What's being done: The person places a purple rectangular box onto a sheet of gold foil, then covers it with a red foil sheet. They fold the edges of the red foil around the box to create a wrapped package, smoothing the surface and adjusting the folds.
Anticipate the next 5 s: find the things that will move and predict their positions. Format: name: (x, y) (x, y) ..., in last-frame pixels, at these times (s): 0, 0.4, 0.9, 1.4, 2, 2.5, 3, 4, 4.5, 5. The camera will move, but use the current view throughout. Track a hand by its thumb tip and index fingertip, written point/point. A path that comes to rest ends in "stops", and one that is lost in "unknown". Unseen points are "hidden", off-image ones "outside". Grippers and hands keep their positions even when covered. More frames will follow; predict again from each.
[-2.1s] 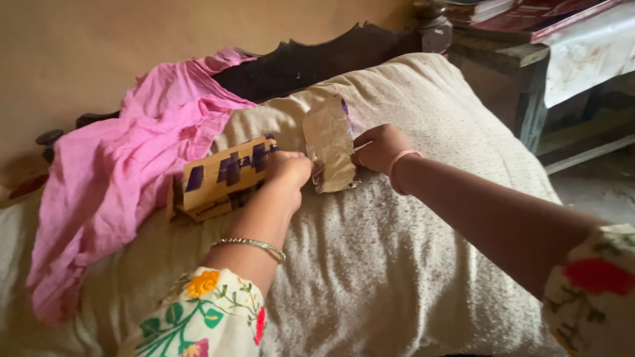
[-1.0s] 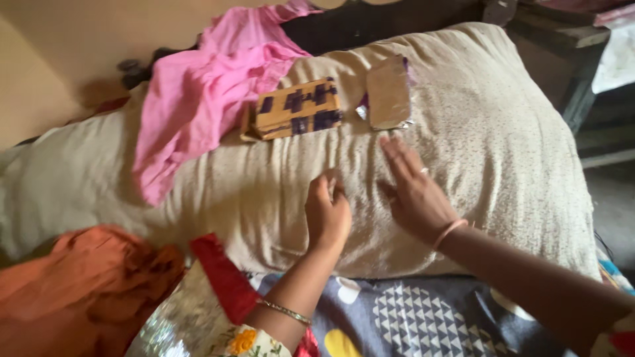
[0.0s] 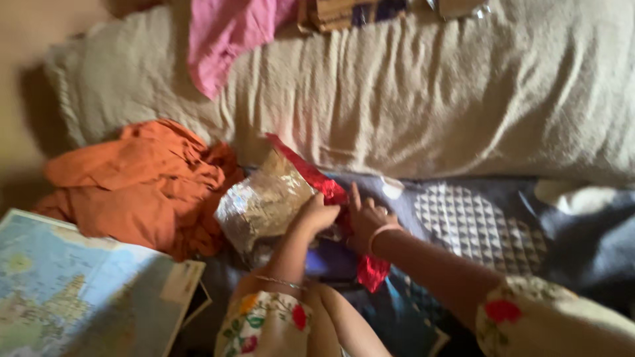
red and gold foil sheet: (293, 203) (310, 194) (399, 167) (410, 177) (439, 170) (453, 245) (447, 241) (433, 231) (435, 229) (462, 210)
purple rectangular box: (322, 261) (322, 261) (464, 244) (457, 242) (464, 212) (441, 197) (432, 217) (397, 222) stops
left hand: (341, 207)/(331, 198) (367, 194)/(356, 184) (437, 253)/(419, 191) (411, 263)/(408, 200) (425, 229)/(426, 196) (429, 216)/(416, 190) (416, 239)/(415, 199) (368, 206)/(342, 191) (366, 217)/(351, 216) (349, 197)/(338, 208)
right hand: (350, 244)/(358, 186) (389, 207)/(387, 201) (487, 174)/(489, 179) (486, 223)/(496, 188) (533, 190)/(529, 205) (526, 198)/(523, 212) (515, 196)/(513, 219) (531, 209)/(523, 179) (534, 205)/(524, 193) (578, 193)/(565, 189)

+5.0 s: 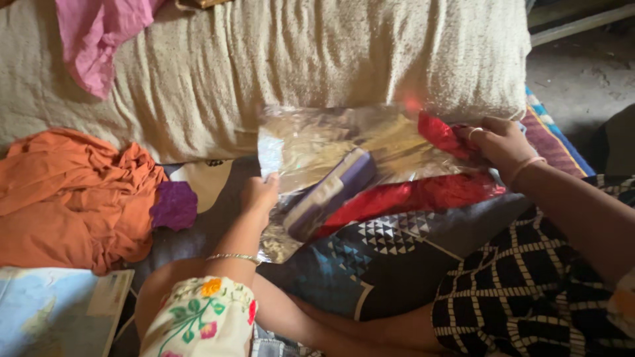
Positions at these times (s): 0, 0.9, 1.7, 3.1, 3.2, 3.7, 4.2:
red and gold foil sheet: (377, 169) (365, 173) (380, 162) (375, 218) (374, 208) (389, 204) (389, 204)
purple rectangular box: (329, 194) (329, 194) (346, 216) (340, 193) (336, 185) (360, 208) (369, 208)
left hand: (276, 175)/(270, 188) (352, 181)/(328, 151) (357, 200)/(342, 187) (348, 215)/(340, 174) (348, 205)/(332, 169) (380, 213)/(340, 162) (377, 211)/(344, 168)
right hand: (470, 134)/(461, 132) (399, 179)/(396, 137) (418, 145)/(415, 125) (422, 192)/(422, 151) (423, 190)/(423, 150) (389, 198)/(392, 184) (400, 199)/(386, 181)

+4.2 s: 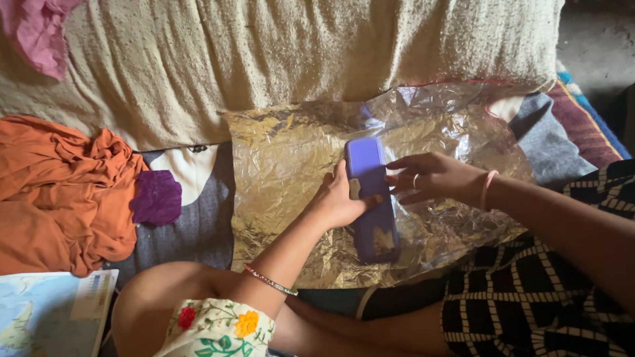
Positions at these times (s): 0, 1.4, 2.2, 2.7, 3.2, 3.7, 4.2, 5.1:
red and gold foil sheet: (397, 203) (397, 203) (387, 191) (378, 190) (416, 187) (412, 174) (407, 170) (397, 172)
left hand: (380, 201)/(342, 152) (363, 182)/(320, 141) (279, 166)/(268, 154) (304, 129)/(345, 139) (354, 149)/(364, 149) (366, 160)/(370, 139) (360, 166)/(371, 138) (338, 156)/(315, 153)
right hand: (406, 187)/(390, 166) (406, 182)/(390, 151) (403, 193)/(380, 157) (402, 188)/(385, 159) (421, 149)/(407, 167) (414, 131)/(407, 139) (436, 139)/(426, 138) (404, 148)/(414, 161)

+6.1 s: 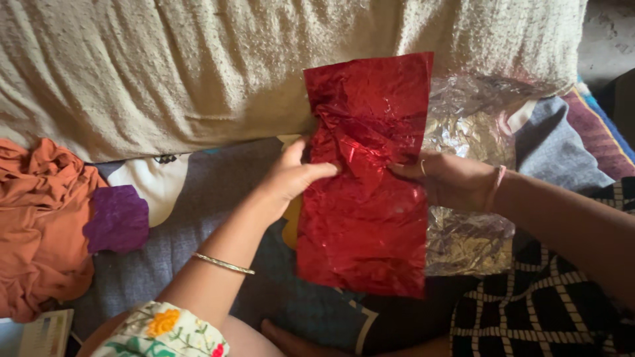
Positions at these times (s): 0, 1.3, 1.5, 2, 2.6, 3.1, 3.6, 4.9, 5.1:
red and gold foil sheet: (387, 178) (366, 211) (366, 210) (365, 210) (391, 214) (390, 212) (386, 212) (394, 209) (396, 206)
left hand: (333, 169)/(324, 141) (323, 178)/(360, 115) (310, 179)/(350, 112) (304, 186)/(300, 125) (322, 184)/(321, 130) (321, 183)/(281, 125) (262, 148)/(267, 153) (275, 174)/(282, 170) (271, 178)/(280, 171)
right hand: (399, 166)/(381, 156) (473, 68)/(457, 101) (431, 104)/(434, 111) (439, 140)/(426, 92) (485, 123)/(459, 109) (471, 133)/(459, 113) (457, 143)/(444, 110) (472, 127)/(467, 121) (478, 122)/(466, 121)

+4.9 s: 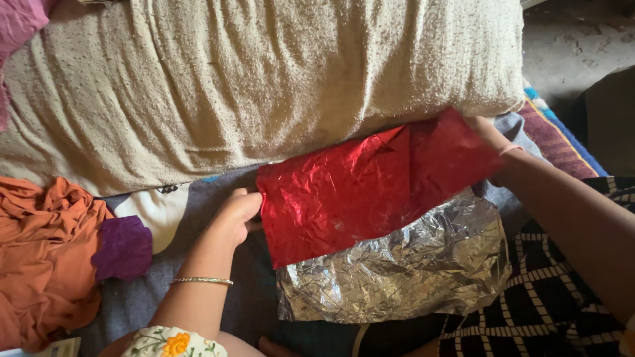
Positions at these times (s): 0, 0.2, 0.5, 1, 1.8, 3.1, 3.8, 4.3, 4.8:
red and gold foil sheet: (382, 223) (385, 221) (372, 223) (369, 224) (373, 231) (376, 230) (376, 234) (380, 231) (385, 239)
left hand: (270, 197)/(276, 193) (266, 201)/(274, 194) (254, 193)/(260, 192) (255, 198)/(251, 187) (257, 200)/(262, 195) (276, 172)/(259, 189) (289, 180)/(281, 186) (287, 183)/(283, 183) (289, 194)/(279, 183)
right hand: (446, 143)/(441, 139) (453, 138)/(443, 138) (457, 139)/(449, 125) (444, 143)/(442, 126) (450, 151)/(416, 131) (431, 113)/(434, 125) (423, 143)/(431, 122) (419, 145)/(421, 126) (425, 146)/(423, 131)

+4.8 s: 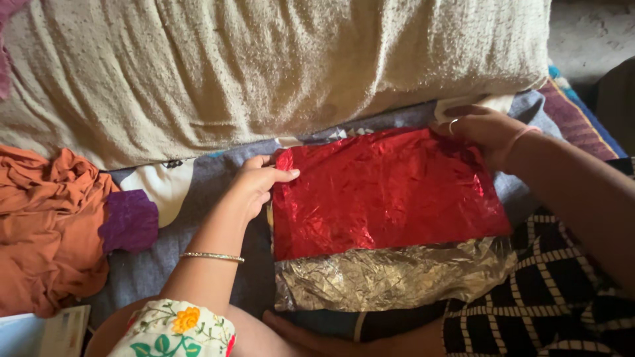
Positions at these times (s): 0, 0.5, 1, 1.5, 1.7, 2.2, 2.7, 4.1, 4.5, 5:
red and gold foil sheet: (392, 220) (389, 218) (387, 220) (391, 210) (391, 208) (388, 209) (393, 210) (389, 210) (386, 204) (385, 202)
left hand: (295, 172)/(286, 160) (302, 170)/(289, 159) (303, 168)/(299, 172) (300, 167)/(295, 171) (300, 166)/(296, 170) (281, 147)/(286, 155) (287, 170)/(288, 164) (328, 135)/(299, 100) (353, 190)/(350, 147) (361, 185)/(343, 143)
right hand: (438, 125)/(436, 110) (434, 127)/(433, 111) (440, 140)/(436, 119) (439, 129)/(430, 104) (434, 128)/(425, 107) (444, 104)/(439, 103) (460, 121)/(441, 107) (401, 126)/(396, 98) (374, 197)/(342, 152) (365, 192)/(373, 136)

